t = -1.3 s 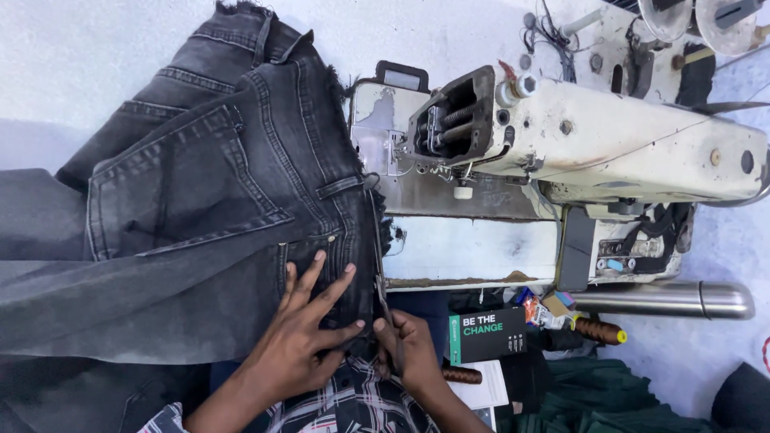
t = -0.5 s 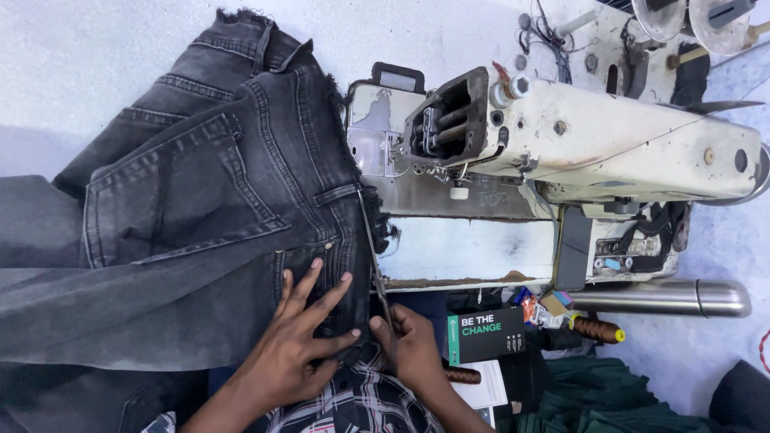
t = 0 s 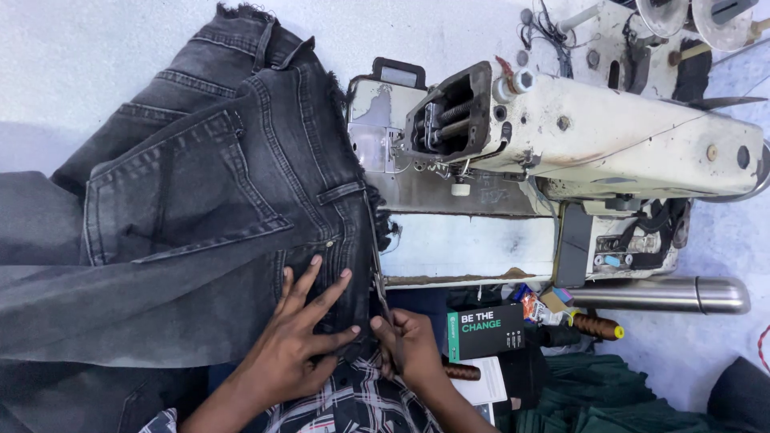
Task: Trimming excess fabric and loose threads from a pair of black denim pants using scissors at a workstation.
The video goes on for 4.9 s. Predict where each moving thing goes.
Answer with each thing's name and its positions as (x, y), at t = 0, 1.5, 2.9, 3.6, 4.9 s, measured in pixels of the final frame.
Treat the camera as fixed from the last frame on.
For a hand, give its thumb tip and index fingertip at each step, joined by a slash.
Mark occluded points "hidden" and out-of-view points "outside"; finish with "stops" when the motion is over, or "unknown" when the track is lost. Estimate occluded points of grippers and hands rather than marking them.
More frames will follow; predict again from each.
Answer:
black denim jeans: (207, 214) (210, 218) (211, 208) (212, 180) (194, 183)
large metal tailor's scissors: (381, 289) (383, 292) (403, 295) (392, 326) (374, 317)
clump of frayed black fabric trimmings: (384, 224) (384, 224) (418, 216) (452, 208) (452, 208)
left hand: (332, 356)/(357, 338) (331, 364)/(358, 344) (302, 357)/(314, 341) (348, 320)/(368, 297) (253, 257)/(280, 244)
right hand: (374, 317)/(378, 335) (383, 304)/(380, 328) (407, 324)/(398, 340) (420, 363)/(386, 369) (380, 362)/(381, 364)

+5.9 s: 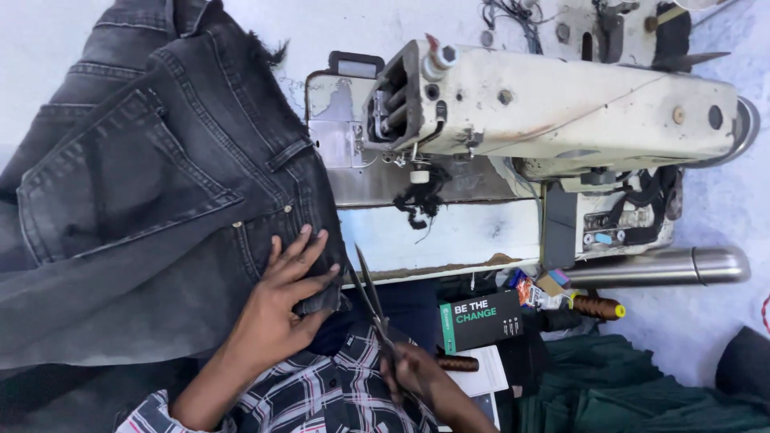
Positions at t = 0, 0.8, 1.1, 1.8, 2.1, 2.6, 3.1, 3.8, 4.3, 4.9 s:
large metal tailor's scissors: (379, 324) (350, 298) (350, 298) (351, 289) (349, 287) (350, 288) (356, 299) (354, 295) (356, 281) (463, 196)
left hand: (324, 309)/(336, 270) (320, 317)/(340, 281) (320, 316)/(340, 279) (320, 317)/(339, 284) (320, 320)/(339, 285) (318, 320)/(340, 289) (324, 315)/(343, 284) (323, 318)/(342, 286) (322, 330)/(341, 299) (306, 233)/(273, 174)
right hand: (397, 360)/(385, 372) (351, 337)/(352, 348) (351, 337)/(357, 357) (349, 321)/(354, 343) (352, 321)/(353, 337) (346, 321)/(351, 343) (365, 336)/(357, 349) (356, 329)/(358, 350) (355, 313)/(358, 335) (356, 303)/(361, 290)

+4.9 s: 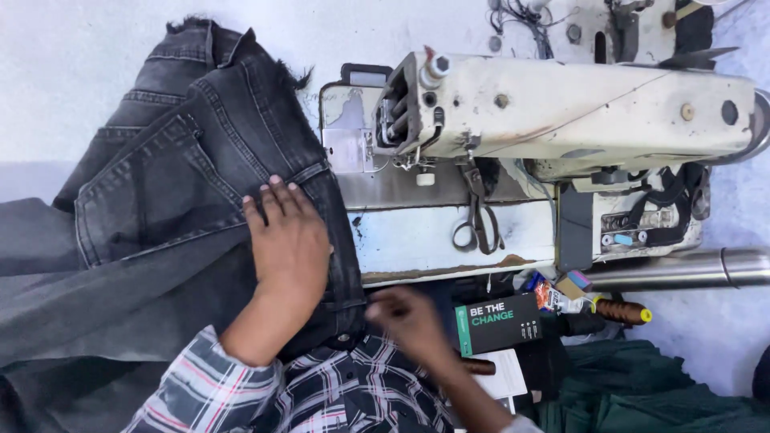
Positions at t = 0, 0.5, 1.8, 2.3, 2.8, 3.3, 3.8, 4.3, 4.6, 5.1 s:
black denim jeans: (192, 216) (199, 230) (185, 226) (191, 227) (185, 232) (191, 225) (199, 228) (211, 231) (200, 224) (196, 222)
large metal tailor's scissors: (476, 202) (476, 202) (476, 202) (471, 202) (464, 222) (414, 322) (389, 323) (383, 323) (402, 339) (392, 372)
left hand: (324, 243)/(291, 188) (305, 244)/(279, 179) (346, 312)/(329, 262) (343, 305)/(345, 260) (252, 274)/(277, 262) (351, 319)/(345, 286) (360, 331)/(365, 298) (358, 325)/(360, 306) (366, 324)/(363, 304) (373, 318)/(370, 294)
right hand: (373, 310)/(378, 298) (350, 319)/(351, 320) (327, 317)/(326, 242) (451, 238)/(471, 213) (473, 243)/(465, 239) (440, 361)/(413, 368) (410, 365)/(394, 369) (418, 352)/(397, 364) (452, 372)/(422, 388) (406, 400)/(419, 400)

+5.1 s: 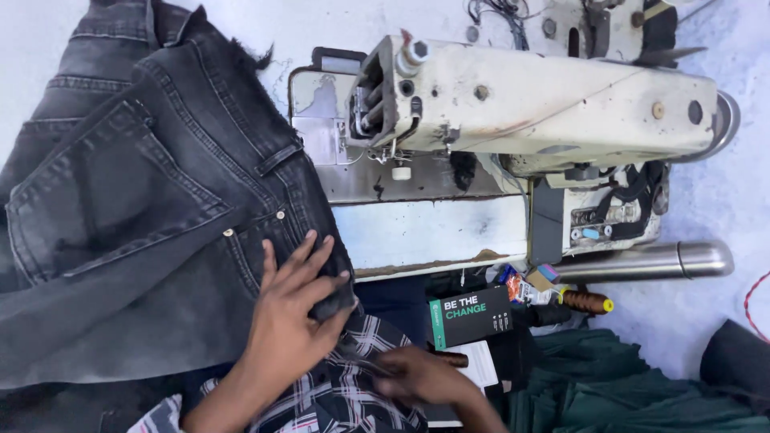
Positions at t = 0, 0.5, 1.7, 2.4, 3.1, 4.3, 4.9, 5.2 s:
black denim jeans: (150, 204) (151, 214) (158, 222) (161, 230) (163, 232) (168, 236) (165, 243) (168, 245)
large metal tailor's scissors: (365, 363) (381, 317) (368, 305) (365, 294) (367, 299) (367, 295) (360, 290) (361, 290)
left hand: (345, 308)/(343, 283) (331, 311)/(341, 283) (334, 312)/(343, 285) (334, 331)/(340, 303) (334, 335)/(342, 306) (337, 340)/(342, 311) (329, 351)/(338, 323) (329, 353)/(339, 325)
right hand: (378, 390)/(391, 389) (396, 371)/(386, 361) (359, 338)/(370, 352) (354, 326)/(355, 332) (356, 332)/(358, 340) (358, 326)/(360, 337) (353, 321)/(351, 325) (353, 319)/(351, 327)

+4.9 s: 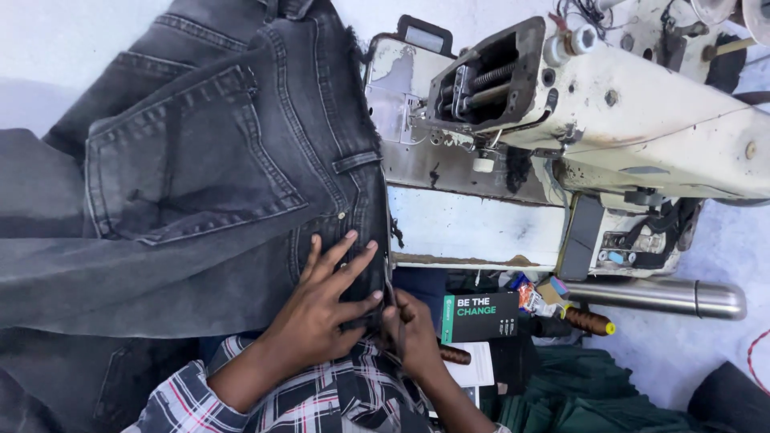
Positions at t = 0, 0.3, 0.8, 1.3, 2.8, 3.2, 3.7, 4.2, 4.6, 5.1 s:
black denim jeans: (213, 191) (214, 195) (212, 199) (207, 189) (222, 325) (116, 321) (172, 113) (169, 118) (177, 119) (194, 139)
large metal tailor's scissors: (389, 274) (388, 274) (388, 271) (399, 260) (510, 200) stops
left hand: (362, 331)/(378, 304) (361, 333)/(377, 306) (356, 338)/(373, 312) (365, 339)/(378, 308) (117, 214)/(72, 112) (343, 203)/(329, 125) (354, 122)/(359, 55) (350, 149)/(369, 124) (333, 147)/(353, 136) (365, 283)/(361, 247)
right hand: (384, 304)/(374, 308) (382, 302)/(373, 309) (387, 305)/(381, 321) (398, 298)/(398, 312) (290, 406)/(274, 376) (232, 375)/(227, 358) (349, 273)/(349, 266) (376, 241)/(388, 239) (334, 250)/(370, 176) (494, 227)/(513, 204)

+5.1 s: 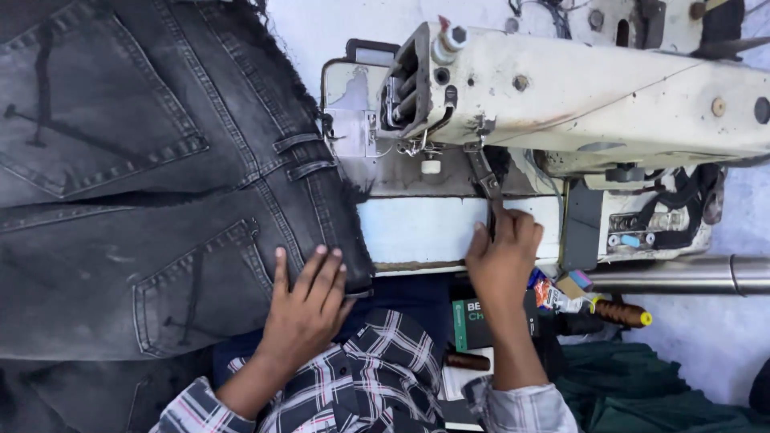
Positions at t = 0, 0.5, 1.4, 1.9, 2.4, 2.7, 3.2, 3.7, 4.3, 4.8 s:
black denim jeans: (162, 192) (153, 196) (164, 201) (160, 203) (163, 204) (160, 206) (162, 205) (163, 208) stops
large metal tailor's scissors: (494, 198) (492, 196) (391, 303) (392, 301) (394, 301) (386, 297) (390, 293) (387, 287) (390, 287) (378, 279)
left hand: (350, 303)/(340, 268) (291, 261)/(274, 280) (341, 304)/(353, 280) (341, 304)/(352, 281) (339, 301)/(350, 273) (342, 305)/(350, 280) (340, 308)/(351, 282) (340, 315)/(351, 288) (343, 314)/(352, 289) (344, 322)/(352, 298)
right hand: (482, 229)/(497, 202) (487, 233)/(502, 210) (389, 350)/(395, 344) (386, 337)/(390, 346) (390, 337)/(396, 354) (383, 337)/(386, 340) (382, 326)/(388, 341) (383, 323)/(392, 333) (383, 319)/(392, 338) (373, 306)/(371, 315)

